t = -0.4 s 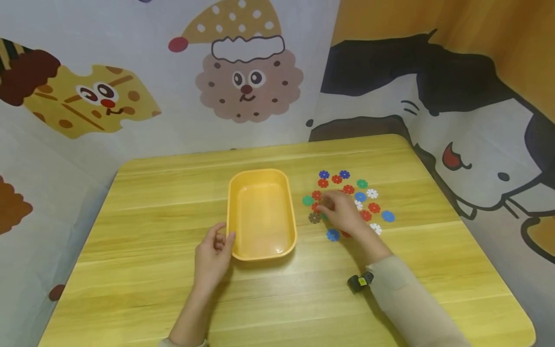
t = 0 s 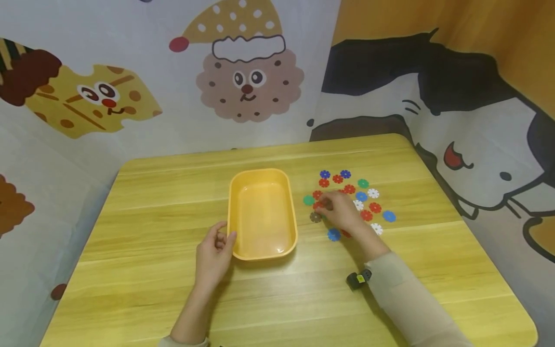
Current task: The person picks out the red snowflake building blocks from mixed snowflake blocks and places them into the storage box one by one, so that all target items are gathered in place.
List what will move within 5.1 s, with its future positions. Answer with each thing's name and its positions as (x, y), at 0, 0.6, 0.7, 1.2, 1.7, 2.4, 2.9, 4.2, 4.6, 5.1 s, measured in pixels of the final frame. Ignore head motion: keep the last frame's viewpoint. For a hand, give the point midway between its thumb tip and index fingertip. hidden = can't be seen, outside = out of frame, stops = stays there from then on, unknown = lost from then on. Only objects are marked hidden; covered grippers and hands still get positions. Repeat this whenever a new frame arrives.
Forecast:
red snowflake block: (317, 206) (318, 206) (318, 206) (317, 207) (319, 205) (319, 205) (319, 196) (278, 184) (269, 184) (261, 187)
right hand: (319, 207) (320, 207) (319, 206) (318, 207) (320, 206) (317, 208) (315, 201) (276, 187) (267, 186) (259, 189)

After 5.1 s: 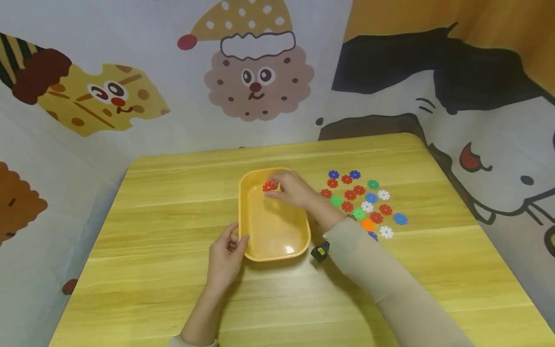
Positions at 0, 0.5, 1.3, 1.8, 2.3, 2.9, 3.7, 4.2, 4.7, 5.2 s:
red snowflake block: (269, 187) (261, 194) (259, 198) stops
red snowflake block: (326, 194) (326, 194) (326, 194) hidden hidden (326, 192) (328, 192) (324, 187) (307, 183) (287, 189)
right hand: (266, 189) (260, 197) (268, 181) (292, 177) (310, 179) (325, 192) (327, 192) (322, 188) (304, 184) (285, 192)

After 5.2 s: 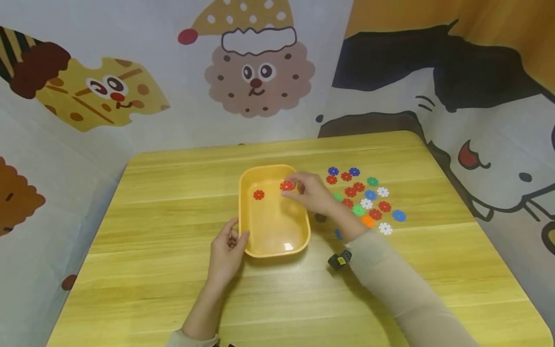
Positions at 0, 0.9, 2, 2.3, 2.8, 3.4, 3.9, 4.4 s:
red snowflake block: (287, 186) (265, 192) (259, 206) stops
right hand: (285, 188) (261, 195) (259, 206) (258, 202) (271, 187) (299, 183) (321, 184) (337, 191)

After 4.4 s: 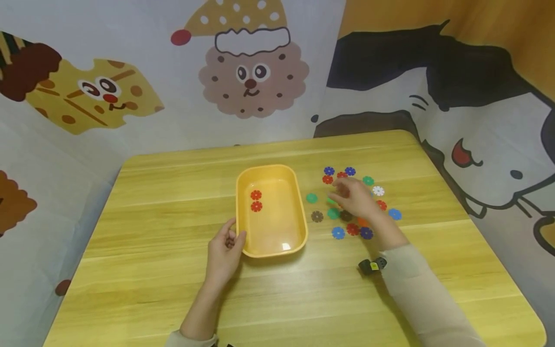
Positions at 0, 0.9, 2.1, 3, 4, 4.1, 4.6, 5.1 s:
red snowflake block: hidden (343, 202) (346, 200) (338, 195) (303, 194) (299, 195) (288, 194) (273, 197)
right hand: (332, 191) (343, 204) (346, 202) (336, 197) (300, 196) (297, 196) (285, 196) (268, 201)

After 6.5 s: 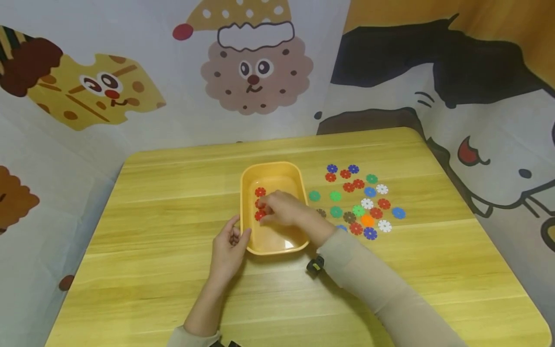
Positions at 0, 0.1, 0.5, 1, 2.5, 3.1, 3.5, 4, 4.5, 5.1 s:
right hand: (259, 217) (259, 212) (267, 199) (292, 192) (342, 209) (350, 225) (356, 231) (357, 230) (357, 228) (353, 225)

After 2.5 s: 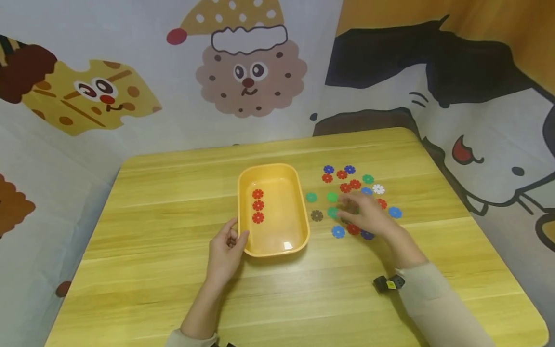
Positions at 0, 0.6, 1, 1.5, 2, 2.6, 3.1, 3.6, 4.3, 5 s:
red snowflake block: (353, 229) (353, 227) (353, 227) (353, 226) (354, 224) (352, 222) (334, 210) (308, 209) (281, 215) (264, 216)
right hand: (338, 210) (347, 225) (353, 231) (354, 231) (354, 228) (350, 226) (330, 215) (305, 214) (278, 218) (261, 218)

